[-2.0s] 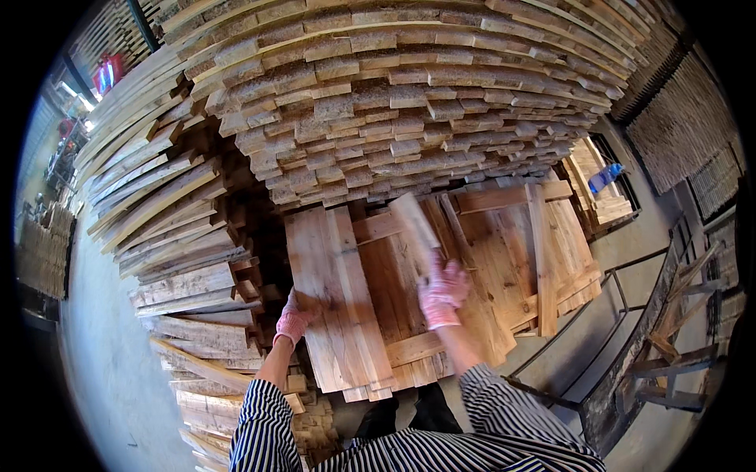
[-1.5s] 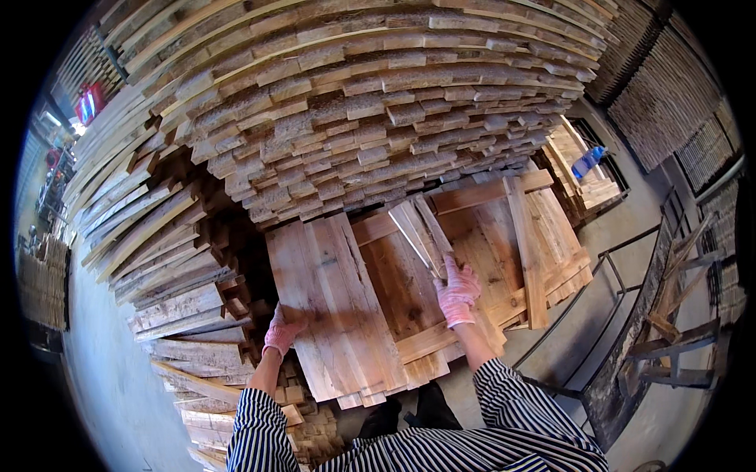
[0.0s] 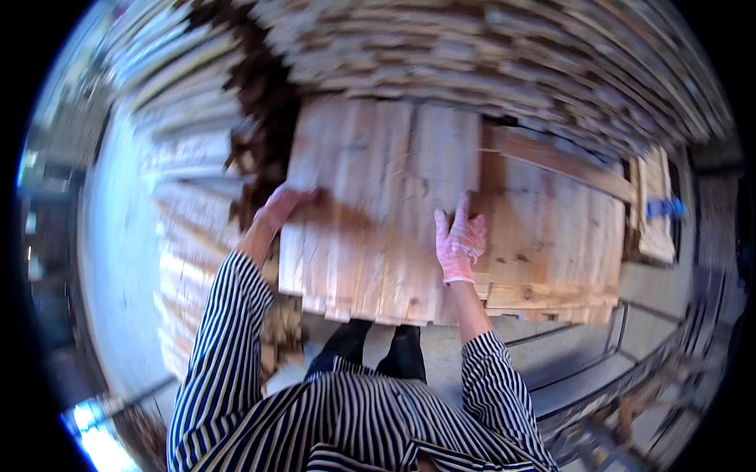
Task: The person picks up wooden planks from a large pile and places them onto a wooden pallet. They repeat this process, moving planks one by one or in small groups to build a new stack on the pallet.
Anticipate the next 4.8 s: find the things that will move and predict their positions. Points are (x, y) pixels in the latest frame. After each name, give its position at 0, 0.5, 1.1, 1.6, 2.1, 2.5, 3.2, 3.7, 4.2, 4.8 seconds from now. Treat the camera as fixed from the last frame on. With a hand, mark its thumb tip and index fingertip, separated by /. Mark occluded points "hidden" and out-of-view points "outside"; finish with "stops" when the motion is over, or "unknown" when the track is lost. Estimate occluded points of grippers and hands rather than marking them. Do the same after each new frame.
bundle of wooden planks: hidden hidden (193, 381) (193, 381) (211, 378) (196, 369) (179, 286) (318, 166) (425, 223) (394, 213)
small stack of wooden planks: hidden hidden (207, 275) (208, 312) (199, 368) (182, 353) (143, 297) (392, 168) (592, 237) (595, 246)
left hand: (310, 197)/(308, 202) (316, 220)/(274, 216) (232, 306)/(223, 315) (214, 354)/(203, 356) (214, 383)/(226, 395) (191, 365)/(206, 357) (215, 320)/(219, 295) (346, 229)/(336, 179) (433, 203)/(443, 199) (400, 184)/(411, 188)
right hand: (452, 214)/(479, 198) (461, 204)/(484, 188) (250, 301)/(239, 275) (217, 339)/(226, 321) (220, 388)/(210, 355) (190, 365)/(198, 342) (255, 366)/(223, 293) (350, 257)/(400, 177) (566, 241)/(595, 238) (446, 220)/(489, 202)

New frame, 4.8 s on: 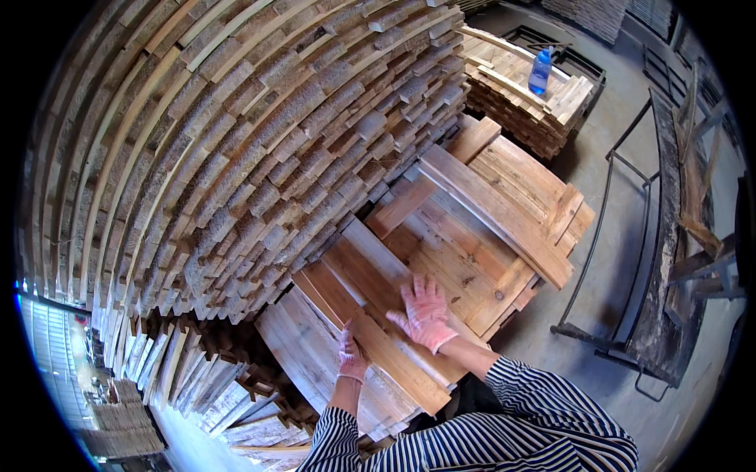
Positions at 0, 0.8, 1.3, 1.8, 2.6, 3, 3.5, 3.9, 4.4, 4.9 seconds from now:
bundle of wooden planks: (369, 337) (406, 299) (423, 267) hidden hidden hidden hidden hidden hidden hidden
small stack of wooden planks: (496, 215) (496, 215) (496, 215) (496, 215) (441, 247) (484, 219) hidden hidden hidden hidden
left hand: (349, 322)/(361, 314) (377, 287)/(409, 282) (426, 303)/(387, 262) (411, 270)/(409, 260) (430, 251)/(438, 246) (475, 302)/(443, 251) (345, 395)/(319, 407) (331, 466)/outside outside/(327, 471) outside/(297, 468)
right hand: (390, 317)/(404, 277) (406, 311)/(412, 275) (455, 251)/(462, 220) (443, 275)/(446, 244) (447, 271)/(455, 238) (485, 223)/(490, 200) (457, 238)/(456, 210) (340, 449)/(331, 432) outside/(344, 461) outside

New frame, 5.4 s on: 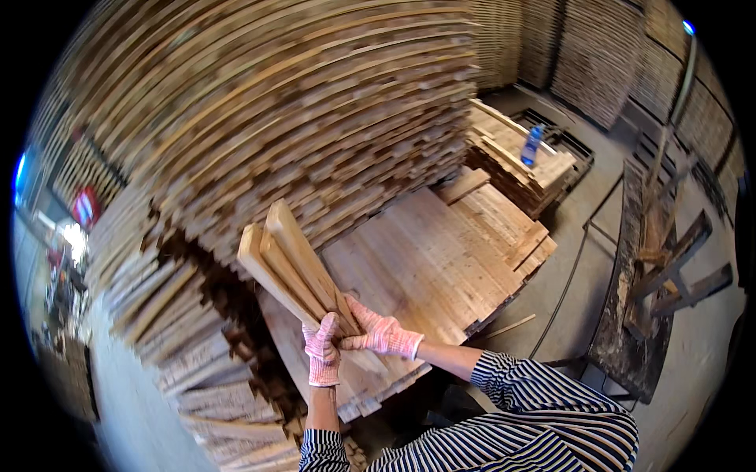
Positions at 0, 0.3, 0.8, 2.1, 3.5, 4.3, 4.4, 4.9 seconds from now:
bundle of pale wooden planks: (313, 295) (438, 260) (460, 251) (482, 210) hidden hidden hidden hidden
long brown wooden plank: (235, 426) (235, 426) (235, 426) (235, 426) (235, 426) (235, 426) (232, 425) (245, 446)
left hand: (326, 318)/(320, 301) (395, 260)/(411, 261) (430, 243)/(445, 252) (477, 281)/(461, 241) outside outside outside outside
right hand: (339, 348)/(345, 295) (432, 282)/(440, 256) (462, 247)/(468, 231) (494, 217)/(496, 207) outside outside/(308, 467) (290, 466)/(276, 443) (283, 464)/(263, 444)

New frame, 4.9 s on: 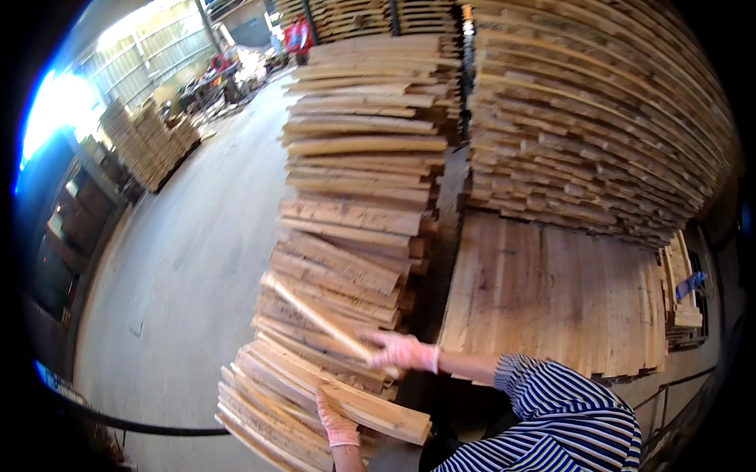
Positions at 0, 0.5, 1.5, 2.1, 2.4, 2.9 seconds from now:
long brown wooden plank: (331, 324) (452, 229) (671, 313) (671, 295) (671, 295) hidden
pair of pale wooden planks: (337, 392) (443, 253) (603, 324) (614, 296) (598, 255) (550, 252)
left hand: (315, 393)/(326, 380) (497, 307)/(493, 287) (608, 290)/(601, 302) (618, 282)/(613, 287) (582, 272)/(564, 261) (549, 262)/(545, 232)
right hand: (366, 372)/(357, 338) (514, 337)/(531, 266) (658, 316)/(663, 308) (629, 303)/(622, 291) (635, 295)/(636, 272) (625, 277)/(620, 249)

